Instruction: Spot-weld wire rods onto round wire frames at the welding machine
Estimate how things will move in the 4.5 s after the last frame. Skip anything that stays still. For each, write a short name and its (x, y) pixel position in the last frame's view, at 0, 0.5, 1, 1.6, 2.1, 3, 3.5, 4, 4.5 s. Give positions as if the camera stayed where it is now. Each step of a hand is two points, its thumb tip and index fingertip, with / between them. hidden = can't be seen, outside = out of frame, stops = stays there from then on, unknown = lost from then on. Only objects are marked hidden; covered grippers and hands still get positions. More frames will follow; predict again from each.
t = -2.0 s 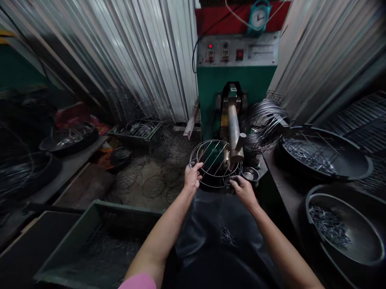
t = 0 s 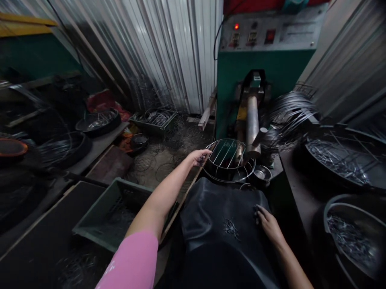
round wire rack frame: (229, 160) (228, 162) (228, 158) (232, 159) (233, 158) (231, 160) (236, 163) (242, 167) (233, 160)
right hand: (258, 211)/(255, 207) (258, 195)/(256, 192) (237, 180)/(235, 181) (243, 176)/(241, 176) (245, 173)/(242, 173) (267, 218)/(268, 214) (261, 218)/(264, 221) (260, 195)/(257, 192) (243, 179)/(241, 180)

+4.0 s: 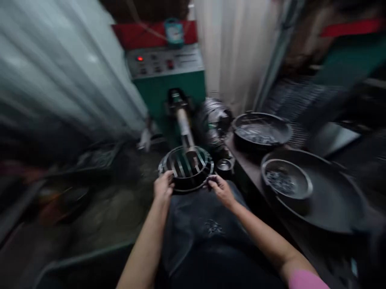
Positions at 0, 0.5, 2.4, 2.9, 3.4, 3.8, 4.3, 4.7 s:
round wire rack frame: (186, 169) (180, 166) hidden hidden (178, 172) (175, 171) (177, 169) (177, 168)
right hand: (207, 183)/(206, 182) (192, 178)/(192, 179) (220, 197)/(215, 195) (223, 207)/(220, 204) (228, 205)/(224, 202) (223, 203)/(224, 202) (195, 181)/(195, 181) (192, 180)/(192, 181)

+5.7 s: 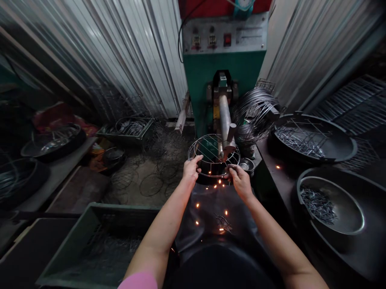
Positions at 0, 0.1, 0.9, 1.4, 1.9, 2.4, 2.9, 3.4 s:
round wire rack frame: (213, 156) (214, 155) (216, 154) (216, 152) (216, 155) (215, 158) (208, 162) (207, 164)
left hand: (202, 154)/(196, 158) (200, 152)/(196, 157) (206, 156)/(196, 156) (206, 155)/(196, 156) (204, 153)/(198, 157) (199, 150)/(194, 152) (187, 167)/(186, 176) (186, 177)/(186, 181)
right hand: (232, 168)/(230, 168) (241, 176)/(238, 174) (225, 171)/(224, 171) (226, 168)/(225, 169) (228, 168)/(226, 167) (275, 222)/(271, 219) (226, 227)/(227, 218) (229, 222)/(228, 221)

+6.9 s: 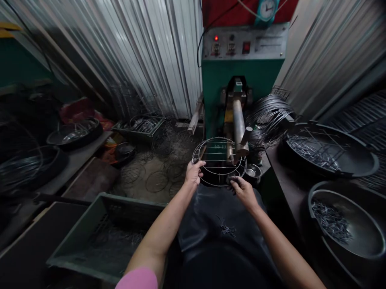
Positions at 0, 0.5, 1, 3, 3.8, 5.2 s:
right hand: (230, 180)/(229, 181) (235, 176)/(235, 177) (236, 173)/(235, 174) (242, 178)/(238, 176) (235, 177)/(233, 176) (257, 182)/(254, 178)

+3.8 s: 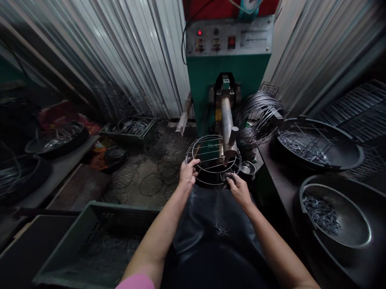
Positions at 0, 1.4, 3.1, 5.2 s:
right hand: (226, 177)/(224, 177) (249, 181)/(246, 177) (244, 199)/(242, 196) unknown

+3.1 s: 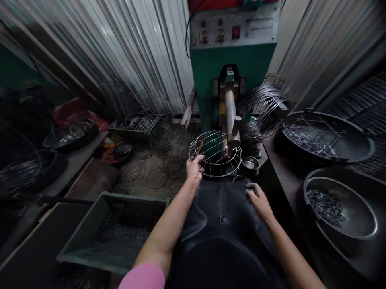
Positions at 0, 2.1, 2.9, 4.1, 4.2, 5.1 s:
left hand: (203, 155)/(195, 159) (207, 150)/(198, 153) (206, 153)/(197, 156) (199, 145)/(198, 151) (203, 144)/(199, 148) (206, 151)/(198, 151)

